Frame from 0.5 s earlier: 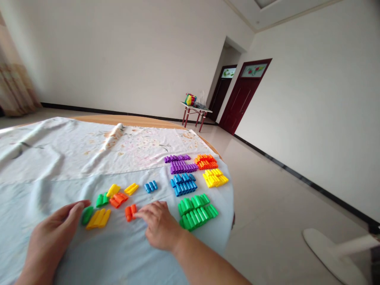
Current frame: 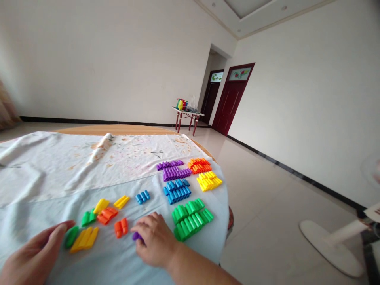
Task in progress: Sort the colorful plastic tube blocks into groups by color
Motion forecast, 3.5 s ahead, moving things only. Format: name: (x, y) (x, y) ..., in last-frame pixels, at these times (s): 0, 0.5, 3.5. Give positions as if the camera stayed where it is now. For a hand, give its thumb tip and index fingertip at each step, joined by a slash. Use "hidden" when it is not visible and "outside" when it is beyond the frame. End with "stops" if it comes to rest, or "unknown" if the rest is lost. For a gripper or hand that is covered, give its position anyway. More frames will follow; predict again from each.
pair of purple tube blocks: (137, 236) (139, 234) (174, 166)
right hand: (136, 243)/(130, 233) (137, 246)/(135, 231) (171, 177)/(166, 170)

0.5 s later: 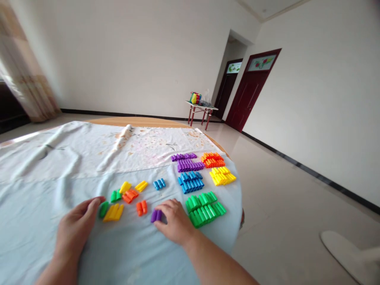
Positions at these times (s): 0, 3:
pair of purple tube blocks: (156, 215) (188, 158)
right hand: (155, 225)/(154, 212) (185, 168)/(181, 161)

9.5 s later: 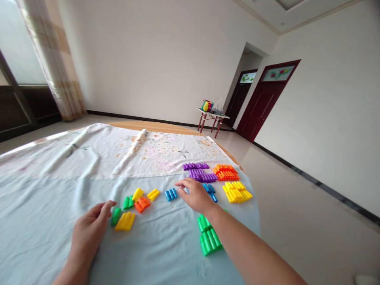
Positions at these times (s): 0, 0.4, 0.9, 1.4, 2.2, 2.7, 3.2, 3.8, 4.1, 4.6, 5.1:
three blue tube blocks: (171, 194) (167, 194) (152, 221) (152, 228) (172, 214) (202, 197) (202, 197) (198, 189) (196, 191) stops
three yellow tube blocks: (125, 222) (125, 222) (125, 222) (125, 222) (125, 222) (125, 222) (125, 222) (125, 222) (125, 222) (125, 222) (141, 221)
green tube block: (116, 216) (116, 216) (116, 216) (116, 216) (116, 216) (116, 216) (116, 216) (116, 216) (116, 216) (116, 216) (133, 214)
left hand: (111, 203)/(113, 206) (108, 203)/(113, 205) (108, 204)/(113, 206) (110, 205)/(113, 205) (110, 205)/(113, 205) (111, 204)/(113, 205) (111, 205)/(113, 205) (110, 205)/(113, 205) (109, 204)/(113, 206) (107, 205)/(112, 206) (134, 213)/(135, 208)
right hand: (179, 189)/(174, 186) (166, 197)/(166, 188) (155, 229)/(146, 212) (146, 242)/(147, 223) (178, 224)/(170, 207) (210, 201)/(202, 195) (211, 200)/(203, 196) (206, 190)/(195, 187) (206, 193)/(195, 192) (164, 216)/(153, 215) (166, 210)/(158, 205)

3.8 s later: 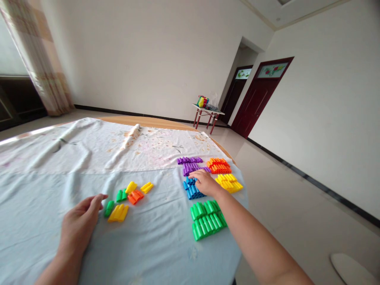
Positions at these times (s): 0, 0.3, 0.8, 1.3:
three yellow tube blocks: (118, 213) (118, 213) (118, 213) (135, 213)
green tube block: (109, 208) (109, 208) (109, 208) (128, 207)
left hand: (103, 197)/(106, 198) (102, 197)/(106, 199) (100, 197)/(105, 199) (128, 205)/(129, 200)
right hand: (199, 182)/(188, 180) (199, 186)/(188, 185) (157, 206)/(146, 206) (159, 202)/(152, 197)

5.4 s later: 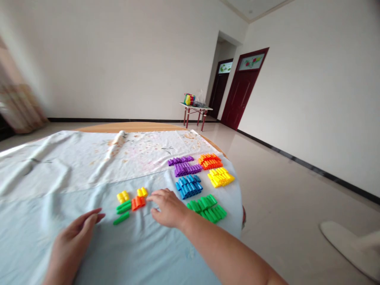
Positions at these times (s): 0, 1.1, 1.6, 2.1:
three orange tube blocks: (138, 203) hidden (137, 220) (140, 222)
pair of green tube blocks: (124, 207) (125, 216) (126, 220) (126, 220)
right hand: (151, 212)/(144, 202) (119, 227)/(123, 212) (125, 226)/(129, 213) (138, 221)/(135, 212)

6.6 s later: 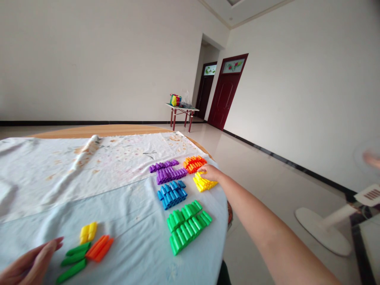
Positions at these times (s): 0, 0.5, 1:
right hand: (202, 176)/(197, 174) (202, 176)/(198, 173) (188, 173)/(184, 171)

